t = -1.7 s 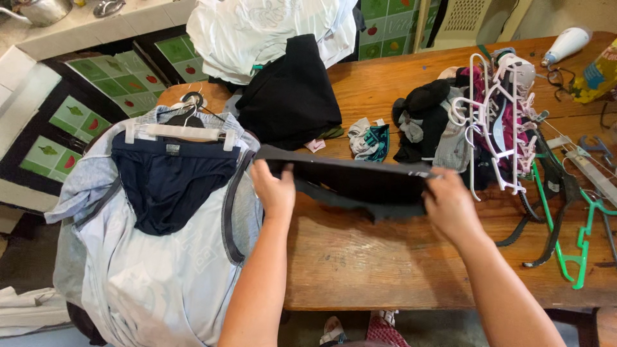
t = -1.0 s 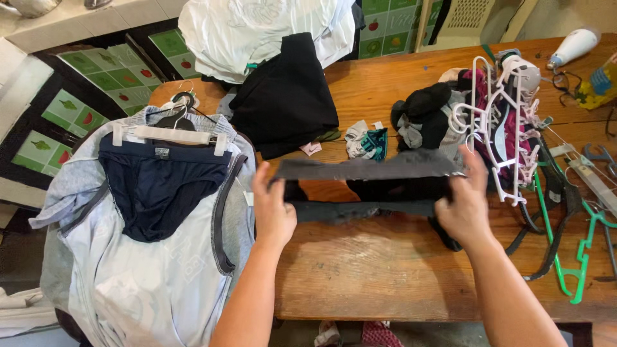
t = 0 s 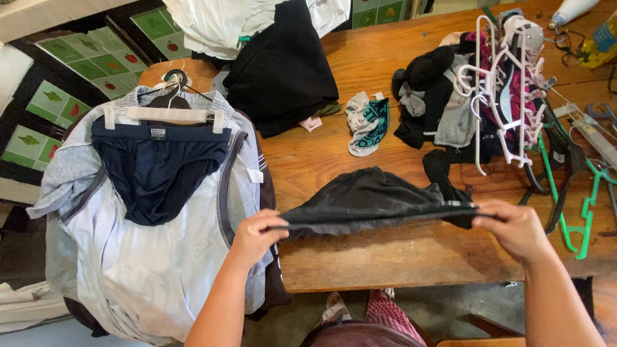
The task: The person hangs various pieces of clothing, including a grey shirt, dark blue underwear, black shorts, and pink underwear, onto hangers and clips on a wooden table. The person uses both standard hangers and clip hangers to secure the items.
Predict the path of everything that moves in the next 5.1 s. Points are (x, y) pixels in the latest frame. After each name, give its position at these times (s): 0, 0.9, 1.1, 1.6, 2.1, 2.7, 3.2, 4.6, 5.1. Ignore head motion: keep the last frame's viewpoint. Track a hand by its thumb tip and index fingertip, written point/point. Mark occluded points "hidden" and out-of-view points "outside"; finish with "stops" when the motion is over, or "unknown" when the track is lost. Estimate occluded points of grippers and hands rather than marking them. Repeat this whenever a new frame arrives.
black boxer shorts: (371, 204) (384, 229) (407, 284) (371, 234) (372, 210) (364, 208) (370, 211) stops
wire hanger with mint clips: (578, 108) (578, 108) (578, 108) (578, 108) (578, 108) (578, 108) (578, 108) (596, 75) (410, 133)
left hand: (286, 233)/(283, 224) (264, 250)/(268, 245) (264, 251)/(267, 245) (288, 189)/(286, 187) (302, 168)/(301, 154) (370, 224)/(364, 193) (397, 205)/(394, 181) (429, 180)/(431, 160) (416, 132)/(421, 124)
right hand: (473, 220)/(471, 210) (519, 249)/(520, 236) (566, 260)/(557, 251) (430, 181)/(435, 183) (426, 150)/(432, 144) (391, 204)/(387, 182) (449, 172)/(445, 161) (616, 95)/(614, 88) (438, 134)/(434, 128)

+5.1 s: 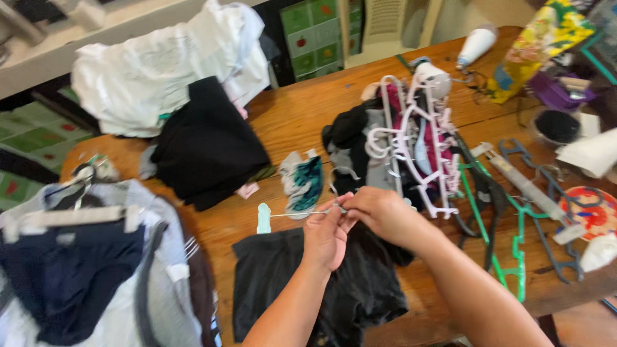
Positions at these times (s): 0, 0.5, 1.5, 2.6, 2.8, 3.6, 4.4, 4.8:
wire hanger with mint clips: (333, 210) (281, 229) (292, 236) (304, 221) (305, 222) (310, 225) (309, 215) (305, 214)
left hand: (338, 209)/(343, 199) (278, 225)/(285, 221) (298, 231)/(304, 225) (257, 232)/(260, 234) (263, 233)/(264, 235) (265, 243)/(260, 229) (265, 236)/(261, 224) (258, 234)/(253, 219)
right hand: (355, 215)/(351, 207) (336, 225)/(334, 214) (215, 248)/(212, 228) (347, 216)/(343, 210) (345, 217)/(345, 208) (315, 202)/(314, 183) (291, 193)/(292, 186) (251, 224)/(255, 220)

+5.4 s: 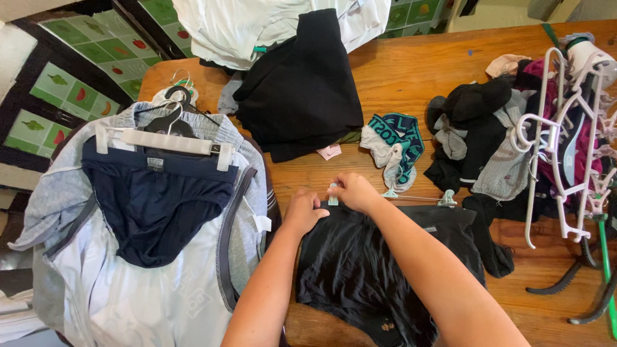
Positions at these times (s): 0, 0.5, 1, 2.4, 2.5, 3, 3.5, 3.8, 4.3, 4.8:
black boxer shorts: (381, 270) (385, 269) (388, 272) (391, 267) (393, 267) (382, 270) stops
left hand: (326, 214)/(316, 207) (326, 211)/(317, 206) (326, 209)/(319, 207) (403, 199)/(406, 189) (428, 203)/(431, 191) (449, 198)/(442, 191) (449, 194)/(445, 187) stops
right hand: (330, 190)/(335, 186) (332, 186)/(337, 183) (331, 186)/(335, 185) (447, 216)/(448, 207) (453, 223)/(456, 208) (457, 229)/(466, 219) (455, 220)/(457, 211) (461, 217)/(463, 211) (463, 215)/(460, 209) (462, 210)/(461, 205)

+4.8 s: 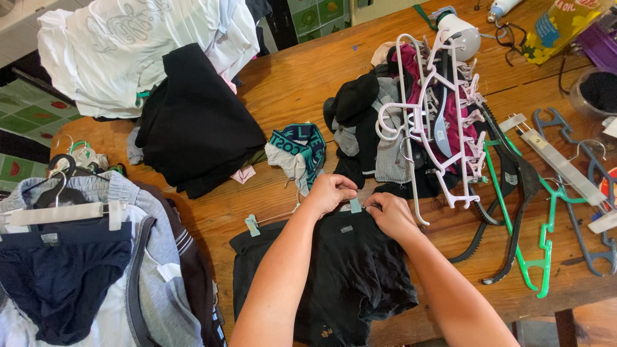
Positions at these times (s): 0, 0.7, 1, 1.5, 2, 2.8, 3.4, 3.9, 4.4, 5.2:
black boxer shorts: (326, 276) (326, 277) (325, 276) (325, 276) (326, 276) (322, 287) (315, 309) outside outside (6, 304)
wire hanger with mint clips: (298, 208) (298, 210) (298, 210) (298, 212) (299, 213) (308, 215) (302, 244) outside outside (62, 187)
left hand: (355, 196)/(355, 189) (355, 196)/(355, 190) (355, 196)/(354, 189) (355, 195)/(354, 189) (354, 196)/(353, 189) (281, 238)/(276, 228) (234, 276)/(218, 260) outside outside (41, 232)/outside
right hand: (369, 209)/(368, 204) (366, 206)/(368, 203) (367, 205)/(368, 202) (367, 207)/(366, 203) (369, 204)/(370, 201) (318, 218)/(314, 213) (297, 261)/(305, 263) outside outside (31, 205)/(26, 198)

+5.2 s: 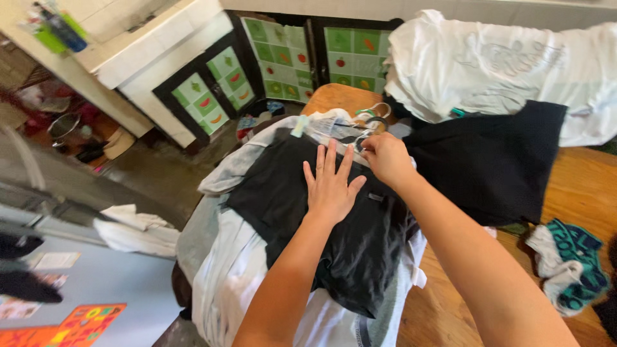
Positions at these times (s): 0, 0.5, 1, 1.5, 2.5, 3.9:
black boxer shorts: (323, 217) (331, 220) (431, 262) stops
wire hanger with mint clips: (355, 145) (343, 158) stops
left hand: (362, 179)/(349, 146) (386, 190)/(375, 157) outside outside outside outside
right hand: (362, 153)/(362, 146) (446, 233)/(444, 222) outside outside outside outside

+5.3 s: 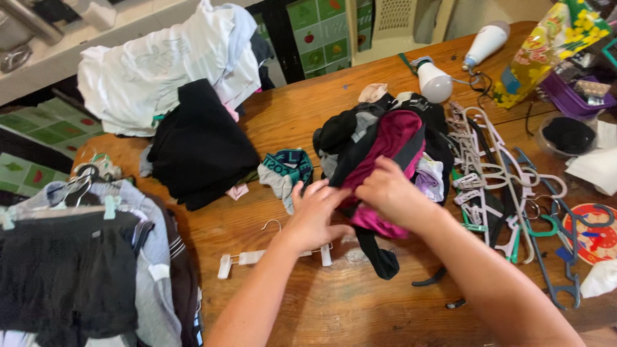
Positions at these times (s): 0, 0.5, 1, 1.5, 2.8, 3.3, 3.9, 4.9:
translucent white clip hanger: (275, 255) (275, 255) (275, 255) (275, 255) (267, 248) (331, 221) stops
magenta boxer briefs: (388, 169) (333, 225) (294, 238) (302, 298) (311, 322) (312, 315) (309, 310) (321, 298)
left hand: (350, 228)/(349, 197) (259, 228)/(258, 225) (170, 304)/(155, 299) outside (230, 286)/(227, 279) (234, 265)/(232, 259) (233, 262)/(231, 257) (233, 258)/(232, 253)
right hand: (366, 206)/(363, 198) (379, 236)/(378, 225) (355, 249)/(354, 239) (361, 345)/(360, 329) (271, 257)/(260, 244) (331, 239)/(323, 227) (332, 259)/(326, 252) (280, 218)/(285, 212)

